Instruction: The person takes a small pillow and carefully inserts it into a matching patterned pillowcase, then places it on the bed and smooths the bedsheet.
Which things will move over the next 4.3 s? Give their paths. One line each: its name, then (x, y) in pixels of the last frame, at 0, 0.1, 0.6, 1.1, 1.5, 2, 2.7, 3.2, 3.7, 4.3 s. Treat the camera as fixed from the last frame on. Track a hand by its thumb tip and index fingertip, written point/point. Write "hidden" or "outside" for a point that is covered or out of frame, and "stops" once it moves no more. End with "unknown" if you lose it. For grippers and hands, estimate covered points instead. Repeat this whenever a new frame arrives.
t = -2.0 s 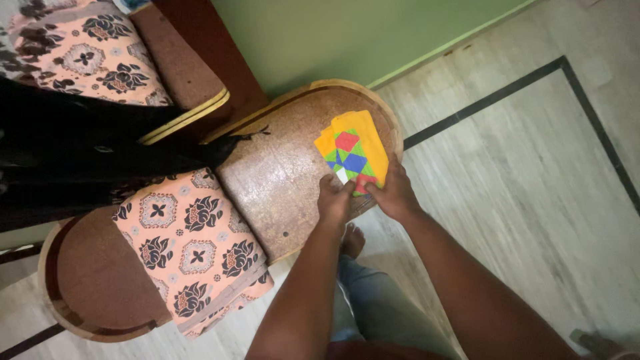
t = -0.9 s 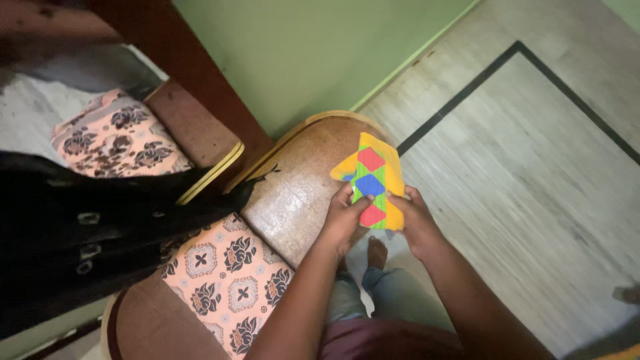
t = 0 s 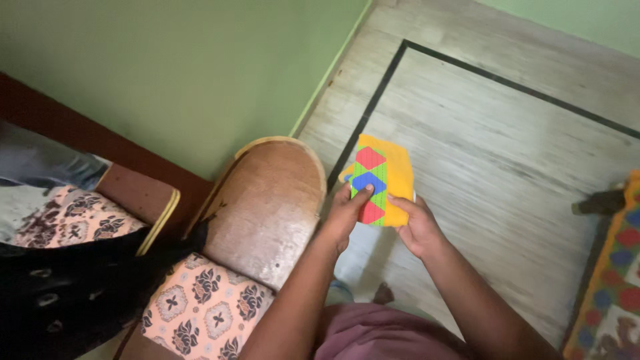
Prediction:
patterned pillowcase with yellow border: (380, 180) (389, 179) (417, 175) (441, 178) (471, 207) (541, 263) outside outside outside outside
left hand: (371, 186)/(374, 179) (379, 186)/(382, 178) (414, 186)/(403, 161) (434, 191)/(433, 160) (460, 226)/(459, 171) (516, 262)/(521, 214) outside outside outside outside
right hand: (393, 197)/(384, 185) (401, 198)/(399, 180) (433, 195)/(432, 180) (456, 190)/(451, 181) (476, 229)/(495, 209) (538, 303)/(580, 276) outside outside outside outside

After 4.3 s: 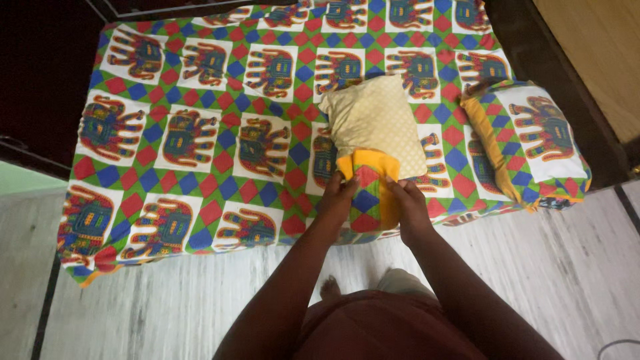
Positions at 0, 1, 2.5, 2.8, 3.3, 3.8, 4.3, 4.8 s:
patterned pillowcase with yellow border: (370, 190) (373, 72) (369, 80) (387, 81) (362, 82) (362, 81) (384, 64) (345, 84)
left hand: (357, 178)/(355, 171) (354, 58)/(355, 56) (380, 50)/(354, 16) (374, 83)/(374, 52) (342, 62)/(355, 67) (355, 54)/(356, 64) (349, 46)/(356, 48) (342, 35)/(348, 38)
right hand: (390, 179)/(396, 190) (411, 72)/(400, 79) (391, 58)/(379, 66) (393, 51)/(383, 57) (382, 82)/(376, 82) (376, 80)/(373, 85) (434, 39)/(434, 42) (352, 104)/(351, 105)

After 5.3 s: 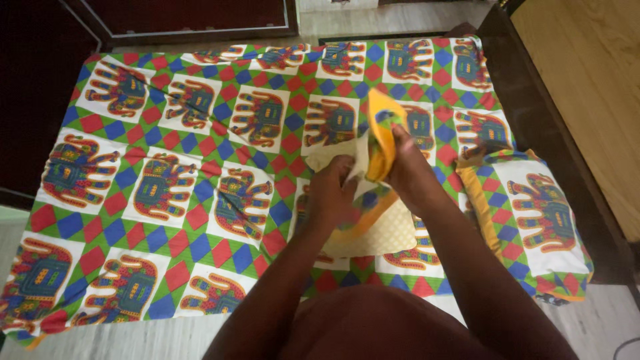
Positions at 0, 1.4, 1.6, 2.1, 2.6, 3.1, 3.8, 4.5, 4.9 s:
patterned pillowcase with yellow border: (374, 165) (388, 151) (382, 151) (363, 168) (397, 173) (388, 159) (365, 185) stops
left hand: (357, 178)/(354, 162) (377, 171)/(362, 145) (382, 174)/(369, 149) (356, 129)/(353, 133) (389, 151)/(384, 131) (315, 186)/(313, 181) (363, 165)/(350, 135) (343, 153)/(339, 149) (339, 152)/(335, 147)
right hand: (390, 158)/(388, 134) (424, 115)/(420, 95) (412, 121)/(399, 108) (382, 155)/(414, 148) (376, 166)/(367, 168) (465, 105)/(446, 108) (381, 158)/(374, 162) (391, 145)/(381, 155) (377, 173)/(383, 164)

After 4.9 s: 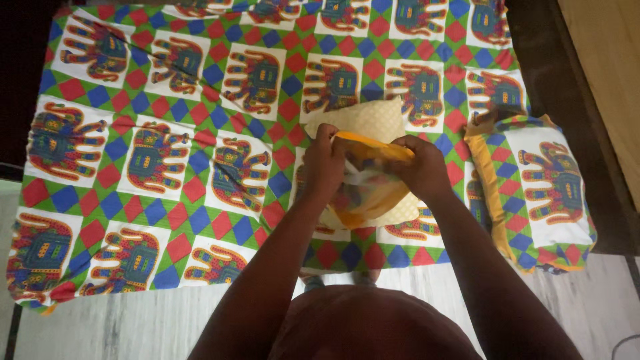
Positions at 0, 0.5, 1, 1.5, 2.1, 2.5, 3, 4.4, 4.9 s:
patterned pillowcase with yellow border: (368, 178) (375, 198) (383, 155) (372, 155) (366, 170) (364, 138) (358, 80) (349, 93) (349, 94)
small cream pillow: (365, 125) (365, 125) (365, 125) (365, 125) (365, 125) (365, 125) (365, 125) (365, 125) (345, 128)
left hand: (339, 137)/(335, 131) (381, 166)/(389, 132) (326, 153)/(330, 129) (303, 143)/(307, 135) (316, 172)/(312, 165) (315, 105)/(311, 95) (315, 66)/(310, 52) (319, 111)/(313, 106) (310, 116)/(306, 106)
right hand: (382, 163)/(390, 151) (379, 171)/(379, 156) (461, 145)/(457, 139) (436, 148)/(436, 143) (418, 166)/(424, 159) (408, 99)/(410, 99) (395, 75)/(399, 68) (342, 123)/(344, 113) (322, 135)/(326, 114)

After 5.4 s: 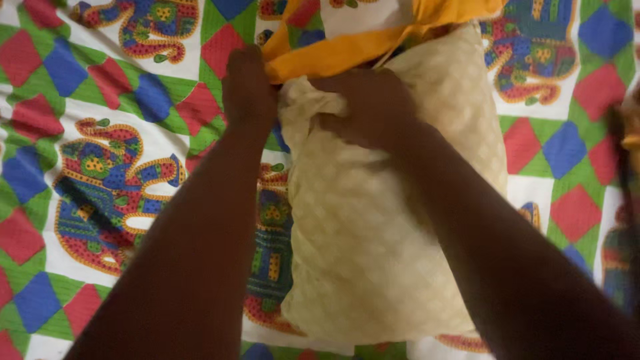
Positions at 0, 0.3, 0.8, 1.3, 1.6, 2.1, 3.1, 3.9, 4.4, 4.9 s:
patterned pillowcase with yellow border: (365, 35) (367, 40) (358, 39) (340, 64) (348, 62) (372, 61) (371, 48) (389, 69) (395, 69) (378, 76)
small cream pillow: (385, 195) (382, 200) (379, 207) (378, 210) (378, 209) (392, 215) (399, 213) (401, 228) (408, 220) (395, 221)
left hand: (274, 81)/(263, 55) (311, 101)/(303, 77) (301, 144)/(301, 115) (306, 167)/(299, 130) (305, 162)/(299, 126) (301, 143)/(298, 124) (453, 78)/(435, 51) (480, 144)/(476, 124) (300, 109)/(303, 85) (292, 126)/(287, 116)
right hand: (319, 120)/(325, 77) (330, 139)/(328, 99) (316, 123)/(323, 87) (400, 39)/(425, 16) (447, 24)/(454, 12) (496, 97)/(491, 67) (486, 119)/(498, 84) (477, 124)/(495, 123) (497, 112)/(511, 106) (469, 124)/(461, 123)

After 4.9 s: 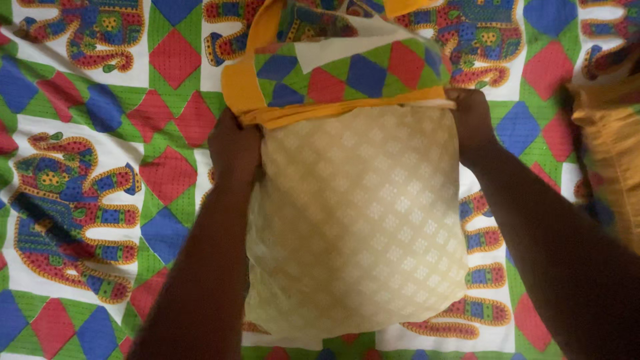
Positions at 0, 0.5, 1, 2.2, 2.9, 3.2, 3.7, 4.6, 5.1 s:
patterned pillowcase with yellow border: (335, 62) (335, 62) (340, 67) (346, 59) (346, 93) (344, 88) (343, 84) (348, 89) (361, 92)
small cream pillow: (355, 210) (351, 203) (359, 204) (360, 205) (363, 225) (358, 213) (359, 213) (363, 212) (366, 216)
left hand: (251, 120)/(246, 110) (251, 120)/(272, 115) (265, 149)/(261, 136) (331, 116)/(315, 82) (359, 179)/(360, 171) (264, 123)/(267, 112) (256, 148)/(258, 124) (281, 132)/(265, 101) (304, 116)/(301, 98)
right hand: (431, 106)/(424, 105) (436, 81)/(413, 81) (427, 85)/(429, 50) (449, 86)/(452, 69) (451, 110)/(450, 105) (447, 116)/(447, 110) (445, 101)/(424, 103) (416, 110)/(424, 97) (449, 123)/(471, 88)

